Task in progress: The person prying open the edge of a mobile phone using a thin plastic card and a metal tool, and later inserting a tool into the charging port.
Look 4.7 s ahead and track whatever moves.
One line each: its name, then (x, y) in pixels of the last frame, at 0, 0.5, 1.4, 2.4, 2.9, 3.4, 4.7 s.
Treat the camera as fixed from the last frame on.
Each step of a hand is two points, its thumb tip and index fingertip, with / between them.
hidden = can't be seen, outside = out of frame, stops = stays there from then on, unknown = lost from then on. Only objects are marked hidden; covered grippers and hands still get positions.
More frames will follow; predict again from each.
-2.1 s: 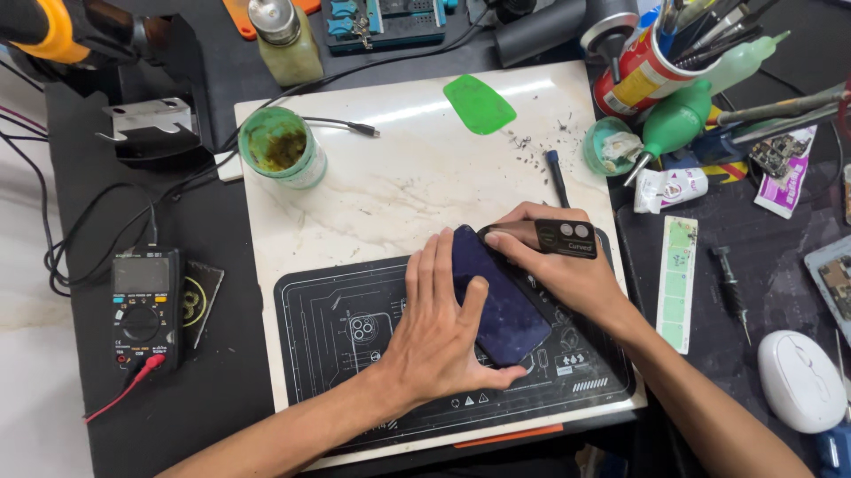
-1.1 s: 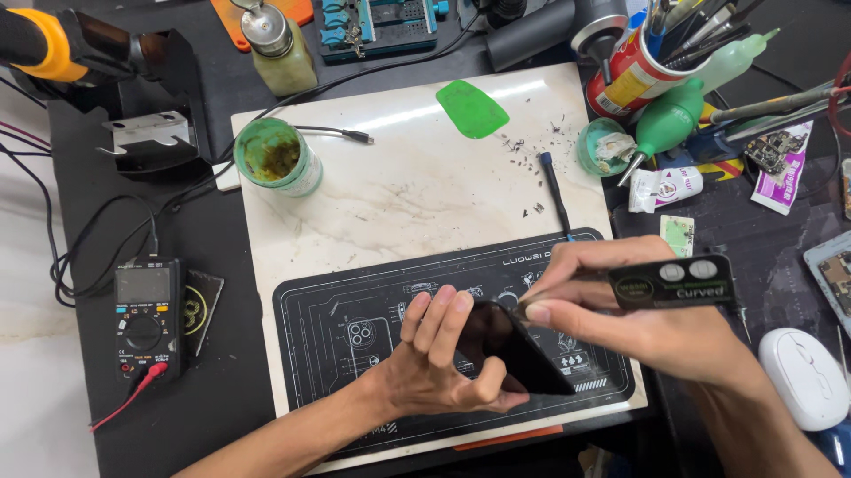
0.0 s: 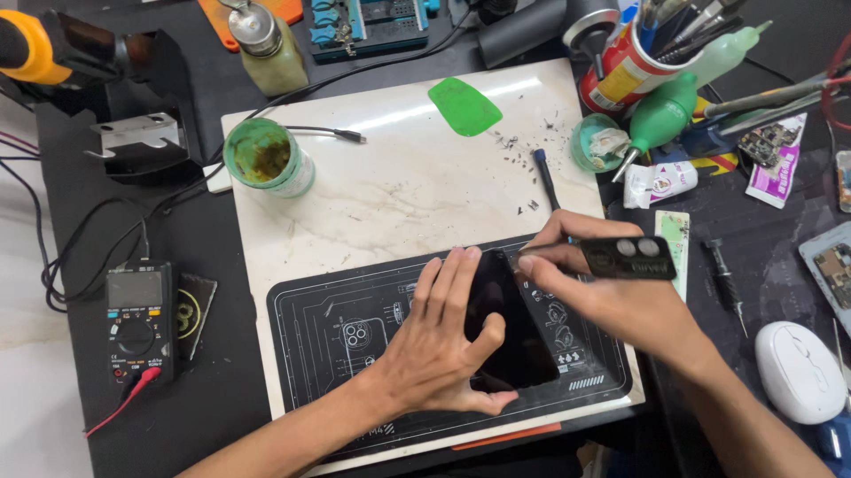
dark blue smartphone: (509, 323) (502, 324) (499, 322) (485, 330) (460, 293) (454, 274) (447, 275)
thin metal pry tool labeled Curved: (601, 258) (570, 239) (556, 269) (566, 240) (570, 251) (560, 248) (560, 225)
left hand: (519, 397)/(496, 320) (512, 404)/(492, 301) (510, 403)/(491, 293) (470, 411)/(488, 299) (497, 338)/(455, 260) (470, 314)/(470, 252) (474, 310)/(465, 249)
right hand: (527, 270)/(536, 269) (512, 242)/(513, 237) (505, 256)/(506, 248) (511, 251)/(514, 251) (514, 259)/(520, 264) (512, 260)/(510, 258) (508, 225)/(506, 218)

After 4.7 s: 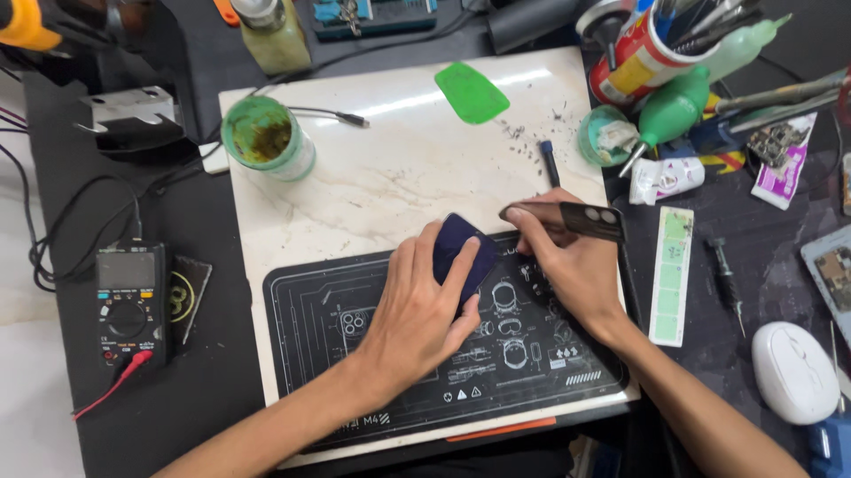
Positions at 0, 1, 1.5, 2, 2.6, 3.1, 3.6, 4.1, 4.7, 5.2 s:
dark blue smartphone: (452, 263) (446, 295) (463, 324) (463, 324) (463, 324) (465, 308) (467, 294) (463, 293) (459, 296) (451, 293)
thin metal pry tool labeled Curved: (566, 218) (596, 279) (637, 317) (628, 321) (636, 294) (620, 301) (581, 342) (569, 351) (561, 363) (548, 364)
left hand: (476, 301)/(469, 239) (491, 372)/(450, 252) (529, 305)/(528, 296) (516, 325)/(517, 311) (501, 284)/(508, 280) (453, 232)/(453, 206) (482, 364)/(460, 242) (487, 362)/(457, 244) (487, 365)/(457, 246) (479, 359)/(455, 246)
right hand: (514, 216)/(512, 210) (540, 288)/(528, 248) (564, 301)/(567, 276) (564, 312)/(563, 287) (574, 288)/(573, 267) (560, 293)/(554, 268) (531, 329)/(532, 315) (525, 335)/(529, 318) (518, 338)/(524, 317) (512, 328)/(515, 318)

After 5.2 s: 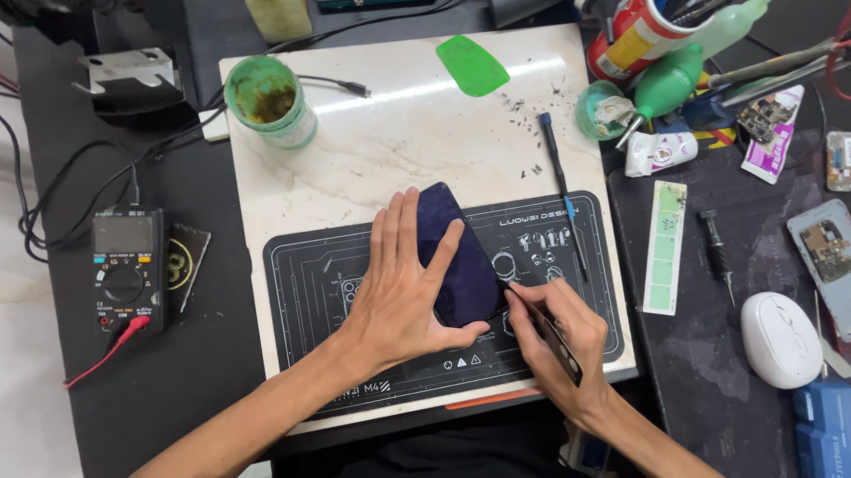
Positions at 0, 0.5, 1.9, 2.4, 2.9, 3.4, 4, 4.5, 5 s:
thin metal pry tool labeled Curved: (548, 332) (519, 277) (526, 276) (535, 297) (492, 229) (506, 235) (562, 329) (547, 319) (551, 311)
left hand: (479, 331)/(455, 218) (479, 333)/(453, 222) (482, 323)/(440, 217) (481, 328)/(436, 219) (483, 330)/(435, 218) (483, 329)/(436, 216) (481, 325)/(436, 217) (483, 326)/(438, 219) (483, 319)/(438, 212)
right hand: (512, 299)/(515, 288) (485, 249)/(485, 237) (491, 258)/(488, 244) (497, 269)/(501, 264) (452, 205)/(460, 198) (465, 219)/(468, 213) (525, 304)/(525, 296) (513, 293)/(514, 279) (514, 289)/(515, 274)

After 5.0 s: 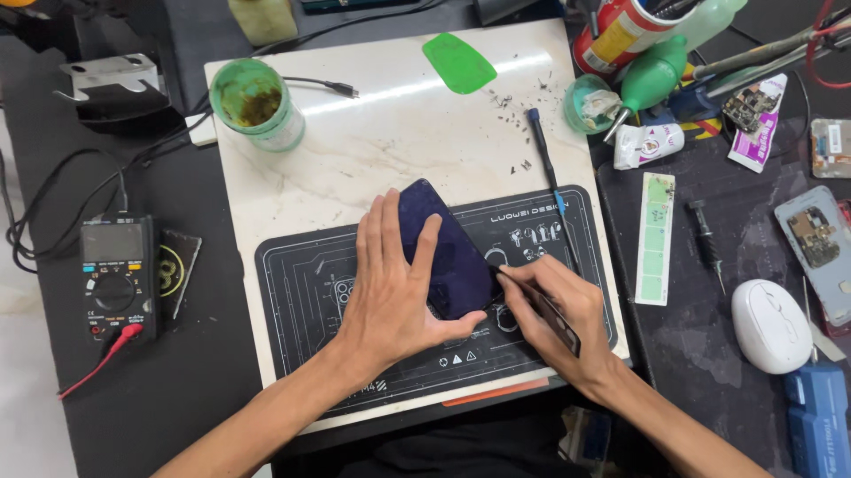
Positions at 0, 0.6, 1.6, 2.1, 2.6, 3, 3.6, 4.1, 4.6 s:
thin metal pry tool labeled Curved: (544, 309) (543, 314) (525, 290) (533, 300) (540, 312) (538, 309) (522, 293) (525, 305) (539, 314)
right hand: (507, 289)/(508, 274) (508, 288)/(509, 278) (492, 271)/(493, 257) (496, 282)/(495, 266) (499, 279)/(500, 268) (498, 275)/(501, 266) (492, 275)/(491, 258) (497, 291)/(492, 270) (501, 284)/(501, 265)

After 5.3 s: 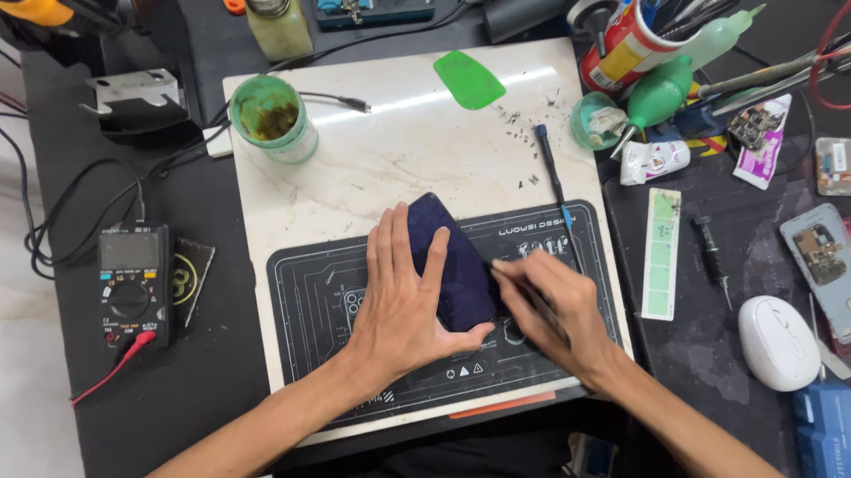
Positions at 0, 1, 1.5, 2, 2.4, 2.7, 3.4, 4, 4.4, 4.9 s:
thin metal pry tool labeled Curved: (535, 300) (542, 315) (540, 312) (533, 306) (531, 303) (503, 262) (519, 287) (523, 283) (564, 334) (546, 322)
right hand: (503, 286)/(500, 268) (505, 291)/(504, 275) (502, 288)/(500, 271) (495, 280)/(494, 268) (492, 280)/(491, 265) (471, 247)/(470, 233) (480, 260)/(482, 250) (483, 265)/(481, 249) (517, 308)/(517, 298) (508, 300)/(511, 288)

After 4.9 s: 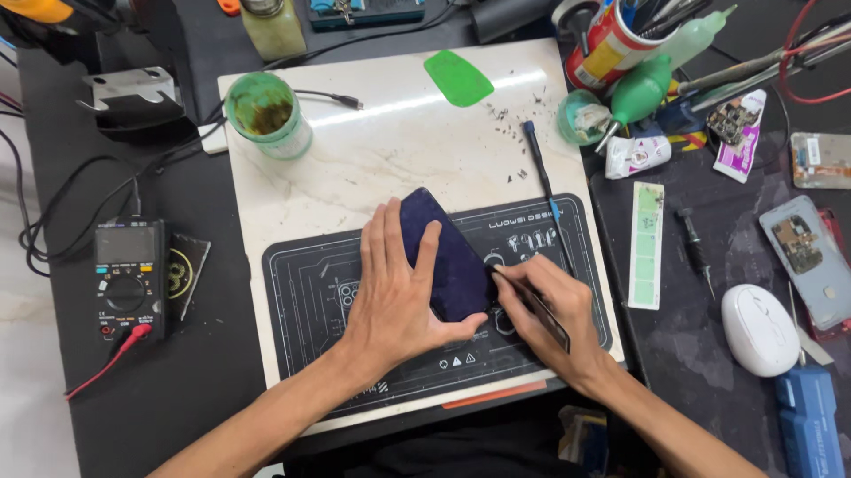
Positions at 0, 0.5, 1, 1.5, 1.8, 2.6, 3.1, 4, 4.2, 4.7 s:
dark blue smartphone: (447, 259) (449, 259) (447, 262) (445, 261) (447, 262) (444, 263) (444, 261) (430, 298) (434, 298) (396, 253)
thin metal pry tool labeled Curved: (537, 308) (545, 316) (542, 322) (517, 299) (540, 319) (469, 231) (472, 204) (533, 237) (528, 241) (545, 248)
left hand: (479, 322)/(430, 223) (480, 324)/(430, 221) (479, 327)/(429, 224) (479, 326)/(429, 224) (477, 328)/(428, 225) (476, 328)/(424, 221) (475, 330)/(424, 227) (384, 347)/(430, 260) (449, 300)/(411, 245) (422, 297)/(432, 230)
right hand: (501, 288)/(504, 276) (508, 294)/(511, 280) (507, 296)/(506, 281) (493, 282)/(492, 265) (504, 296)/(501, 276) (439, 212)/(442, 204) (432, 200)/(433, 192) (475, 242)/(493, 251) (479, 247)/(498, 251) (492, 246)/(498, 246)

